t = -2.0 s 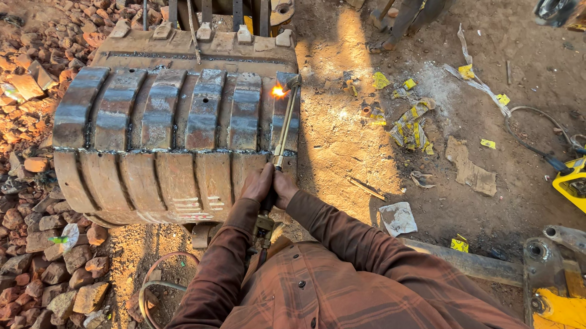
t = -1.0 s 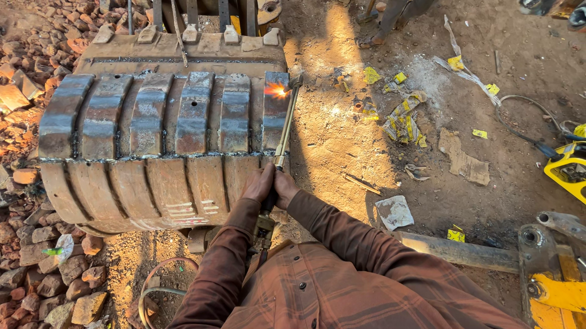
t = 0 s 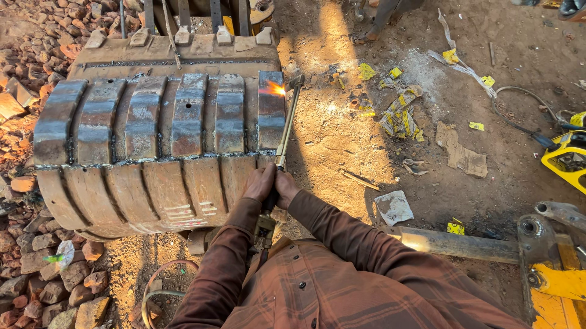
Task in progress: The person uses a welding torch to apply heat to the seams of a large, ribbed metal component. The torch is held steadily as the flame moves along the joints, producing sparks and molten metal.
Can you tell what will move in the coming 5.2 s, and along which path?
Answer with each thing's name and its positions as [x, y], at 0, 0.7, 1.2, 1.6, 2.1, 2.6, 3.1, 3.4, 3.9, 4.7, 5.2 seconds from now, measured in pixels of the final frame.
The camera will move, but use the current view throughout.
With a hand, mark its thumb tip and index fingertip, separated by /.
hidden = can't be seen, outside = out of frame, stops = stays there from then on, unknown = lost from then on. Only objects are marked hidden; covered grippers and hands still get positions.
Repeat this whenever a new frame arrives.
brass gas welding torch: [282, 150] [278, 150] [272, 150] [269, 150] [267, 150] [270, 150] [274, 151] [275, 151] [278, 151] [284, 150] [283, 148]
left hand: [270, 162]/[274, 177] [266, 163]/[272, 175] [263, 163]/[265, 177] [261, 163]/[266, 177] [259, 164]/[263, 179] [261, 165]/[264, 178] [264, 164]/[266, 177] [265, 164]/[270, 179] [268, 163]/[272, 178] [272, 162]/[275, 176] [272, 160]/[274, 172]
right hand: [270, 168]/[259, 173] [266, 167]/[255, 175] [262, 167]/[251, 176] [259, 167]/[248, 175] [258, 168]/[247, 175] [260, 169]/[249, 175] [264, 169]/[253, 176] [264, 168]/[253, 176] [267, 168]/[256, 175] [272, 164]/[261, 173] [272, 164]/[261, 172]

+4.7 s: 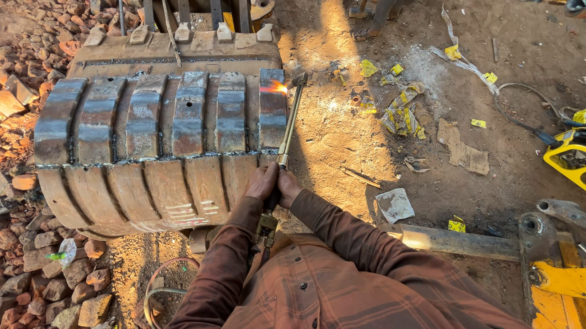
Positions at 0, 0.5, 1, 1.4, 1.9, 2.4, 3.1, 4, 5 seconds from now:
brass gas welding torch: [285, 148] [285, 146] [282, 147] [277, 147] [268, 147] [267, 147] [269, 147] [281, 147] [282, 148]
left hand: [273, 161]/[276, 174] [273, 159]/[275, 171] [271, 159]/[275, 170] [267, 160]/[271, 174] [259, 162]/[264, 173] [258, 161]/[264, 174] [260, 161]/[266, 173] [271, 161]/[275, 171] [271, 161]/[274, 173]
right hand: [273, 163]/[262, 172] [274, 163]/[262, 170] [270, 162]/[259, 170] [266, 163]/[255, 171] [259, 165]/[249, 173] [258, 166]/[247, 172] [259, 166]/[249, 172] [269, 165]/[258, 170] [271, 163]/[258, 171]

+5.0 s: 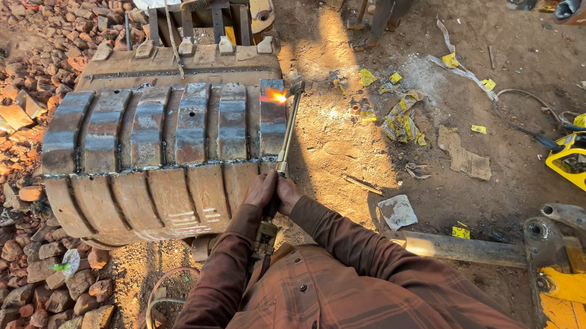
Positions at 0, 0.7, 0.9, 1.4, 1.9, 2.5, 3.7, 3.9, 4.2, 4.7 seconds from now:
brass gas welding torch: [283, 155] [279, 155] [277, 156] [272, 157] [270, 157] [269, 153] [274, 155] [276, 155] [278, 154] [282, 155]

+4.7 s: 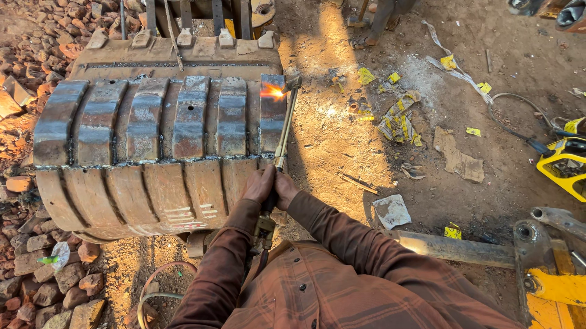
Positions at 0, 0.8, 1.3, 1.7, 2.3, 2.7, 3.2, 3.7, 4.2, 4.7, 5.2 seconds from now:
brass gas welding torch: [280, 152] [284, 152] [281, 152] [276, 151] [270, 152] [268, 153] [267, 151] [270, 150] [275, 151] [280, 151] [283, 151]

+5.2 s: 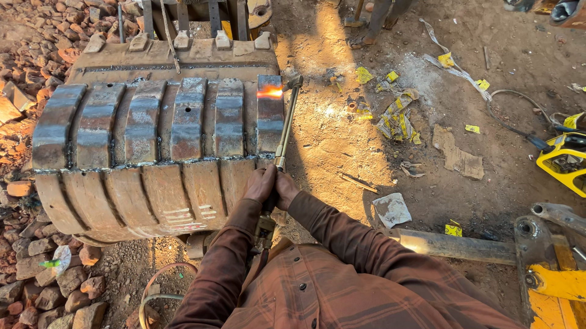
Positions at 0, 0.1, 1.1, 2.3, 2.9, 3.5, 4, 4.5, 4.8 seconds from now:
brass gas welding torch: [281, 151] [282, 150] [284, 151] [281, 155] [278, 154] [272, 154] [269, 154] [266, 152] [265, 150]
left hand: [271, 164]/[273, 179] [272, 163]/[274, 177] [273, 165]/[275, 177] [272, 168]/[274, 184] [269, 169]/[271, 182] [264, 168]/[263, 180] [260, 168]/[264, 183] [259, 166]/[262, 181] [259, 164]/[261, 178]
right hand: [270, 166]/[258, 174] [270, 166]/[259, 174] [271, 167]/[260, 175] [269, 169]/[259, 178] [267, 170]/[257, 177] [262, 171]/[251, 178] [259, 170]/[249, 178] stops

